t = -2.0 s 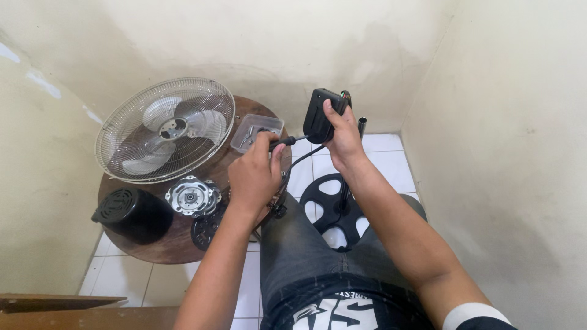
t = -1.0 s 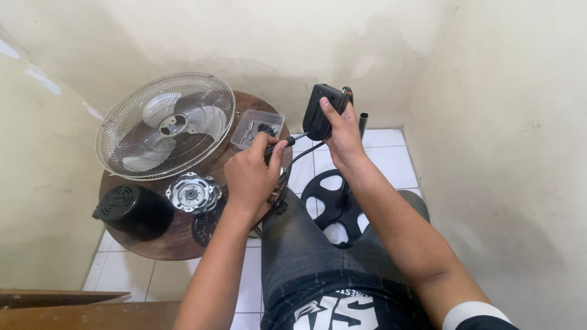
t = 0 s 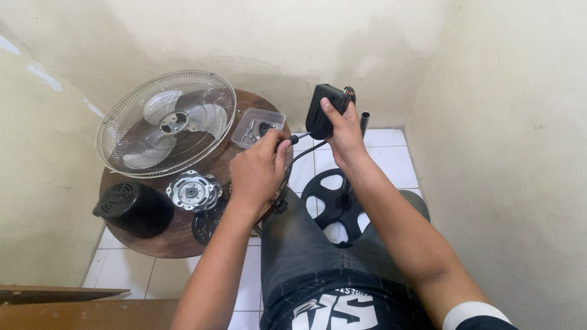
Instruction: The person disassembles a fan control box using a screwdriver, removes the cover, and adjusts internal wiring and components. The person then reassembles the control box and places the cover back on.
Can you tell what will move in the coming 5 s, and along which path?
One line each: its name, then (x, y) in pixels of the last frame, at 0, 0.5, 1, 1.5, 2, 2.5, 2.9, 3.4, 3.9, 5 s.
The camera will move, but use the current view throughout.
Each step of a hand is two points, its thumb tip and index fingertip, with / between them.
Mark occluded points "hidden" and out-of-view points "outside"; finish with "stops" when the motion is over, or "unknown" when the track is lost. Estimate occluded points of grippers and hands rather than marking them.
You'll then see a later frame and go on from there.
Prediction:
black-handled screwdriver: (291, 140) (294, 139) (295, 141) (286, 136) (271, 141) (281, 127) (283, 126) (266, 128) (251, 135) (238, 149)
black control box with circuit board and wires: (334, 113) (334, 114) (337, 114) (337, 113) (316, 122) (305, 124) (301, 127) (286, 129) (276, 135) (277, 140)
black plastic control box cover: (322, 112) (322, 113) (325, 112) (326, 111) (308, 121) (298, 123) (294, 124) (277, 125) (261, 130) (248, 147)
left hand: (287, 143)/(283, 140) (288, 140)/(286, 136) (291, 144)/(286, 140) (274, 140)/(275, 138) (273, 154)/(277, 143) (309, 146)/(280, 124) (306, 138)/(279, 117) (286, 137)/(264, 122) (267, 138)/(258, 132) (258, 161)/(236, 147)
right hand: (325, 100)/(325, 94) (325, 103)/(327, 96) (331, 100)/(331, 95) (334, 99)/(333, 95) (312, 107)/(305, 102) (326, 100)/(301, 90) (323, 105)/(301, 94) (308, 110)/(286, 102) (288, 114)/(273, 113) (277, 126)/(274, 120)

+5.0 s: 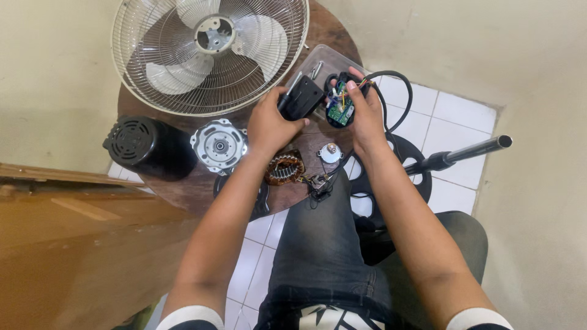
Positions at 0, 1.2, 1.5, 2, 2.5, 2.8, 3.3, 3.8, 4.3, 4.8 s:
black-handled screwdriver: (288, 95) (311, 72) (313, 74) (313, 72) (312, 72) (313, 71) (321, 81) (347, 75) (413, 160) (426, 178)
black control box with circuit board and wires: (342, 101) (361, 107) (363, 110) (366, 112) (366, 111) (367, 112) (370, 113) (381, 115) (452, 179) (446, 211)
black plastic control box cover: (302, 98) (332, 82) (332, 84) (330, 83) (334, 85) (336, 86) (336, 85) (344, 107) (360, 152) (360, 152)
left hand: (308, 122)/(286, 92) (335, 105)/(317, 72) (337, 105)/(314, 76) (332, 100)/(313, 77) (333, 104)/(317, 76) (335, 106)/(317, 76) (335, 96)/(315, 72) (349, 83)/(345, 76) (402, 170)/(419, 148) (444, 210)/(432, 173)
right hand: (351, 84)/(349, 69) (376, 91)/(370, 87) (379, 93)/(369, 89) (383, 95)/(371, 93) (383, 95)/(371, 93) (385, 94)/(372, 92) (390, 95)/(374, 93) (397, 101)/(386, 91) (476, 172)/(450, 145) (462, 203)/(448, 182)

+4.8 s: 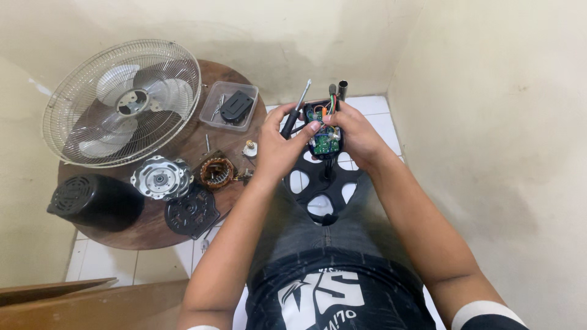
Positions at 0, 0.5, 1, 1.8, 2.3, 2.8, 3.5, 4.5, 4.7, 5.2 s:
black-handled screwdriver: (296, 110) (309, 114) (302, 108) (287, 146) (289, 151) (294, 152) (303, 127) (294, 130) (292, 130) (296, 133)
black control box with circuit board and wires: (324, 128) (330, 145) (327, 140) (315, 111) (317, 111) (316, 113) (325, 103) (317, 106) stops
left hand: (317, 125)/(301, 107) (316, 123)/(318, 107) (306, 115)/(309, 102) (287, 154)/(286, 141) (288, 160)/(288, 148) (292, 159)/(292, 148) (301, 135)/(304, 120) (299, 136)/(288, 130) (294, 138)/(287, 128) (300, 141)/(290, 132)
right hand: (329, 118)/(318, 111) (331, 128)/(314, 126) (333, 127)/(317, 118) (326, 100)/(321, 77) (330, 99)/(323, 76) (325, 101)/(318, 78) (334, 91)/(331, 70) (323, 94)/(320, 74) (322, 94)/(318, 75) (327, 95)/(323, 76)

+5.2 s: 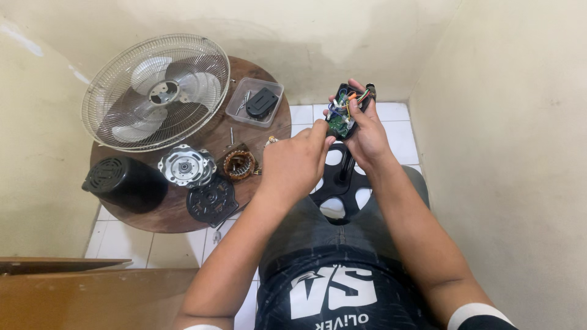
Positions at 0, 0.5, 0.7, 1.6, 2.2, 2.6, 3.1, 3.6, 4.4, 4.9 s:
left hand: (332, 140)/(322, 131) (334, 139)/(325, 132) (331, 140)/(324, 127) (330, 138)/(333, 118) (334, 133)/(329, 117) (331, 131)/(330, 117) (330, 129)/(321, 121) (330, 130)/(324, 118) (327, 131)/(318, 125) (328, 132)/(319, 126)

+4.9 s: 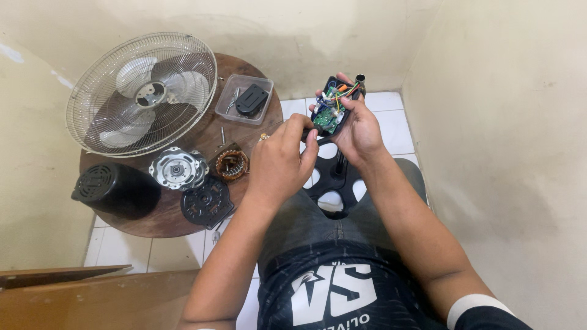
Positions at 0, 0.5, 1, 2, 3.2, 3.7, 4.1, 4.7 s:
left hand: (317, 132)/(308, 126) (320, 133)/(313, 123) (315, 127)/(309, 119) (295, 118)/(295, 104) (307, 133)/(304, 131) (307, 141)/(289, 148) (308, 146)/(294, 146) (310, 151)/(308, 141)
right hand: (345, 100)/(339, 74) (344, 101)/(339, 74) (342, 101)/(339, 73) (348, 103)/(337, 72) (356, 100)/(340, 69) (352, 97)/(333, 73) (349, 92)/(330, 73) (343, 94)/(324, 80)

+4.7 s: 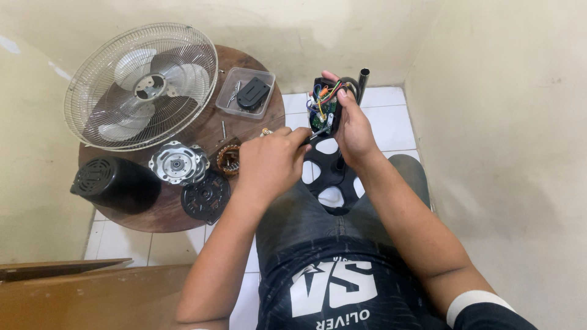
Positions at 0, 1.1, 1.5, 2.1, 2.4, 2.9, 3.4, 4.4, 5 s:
black-handled screwdriver: (309, 138) (307, 128) (307, 127) (307, 127) (306, 128) (301, 128) (302, 122) (294, 118) (290, 118)
left hand: (309, 147)/(307, 137) (305, 139)/(305, 127) (306, 139)/(304, 127) (307, 138)/(305, 127) (307, 138)/(305, 127) (297, 139)/(295, 130) (295, 132)/(294, 119) (279, 128)/(283, 112) (276, 127)/(269, 107)
right hand: (343, 89)/(324, 74) (340, 88)/(321, 69) (339, 88)/(320, 71) (339, 88)/(320, 71) (337, 89)/(318, 71) (338, 89)/(319, 71) (341, 88)/(322, 72) (320, 127)/(322, 71) (319, 127)/(321, 68)

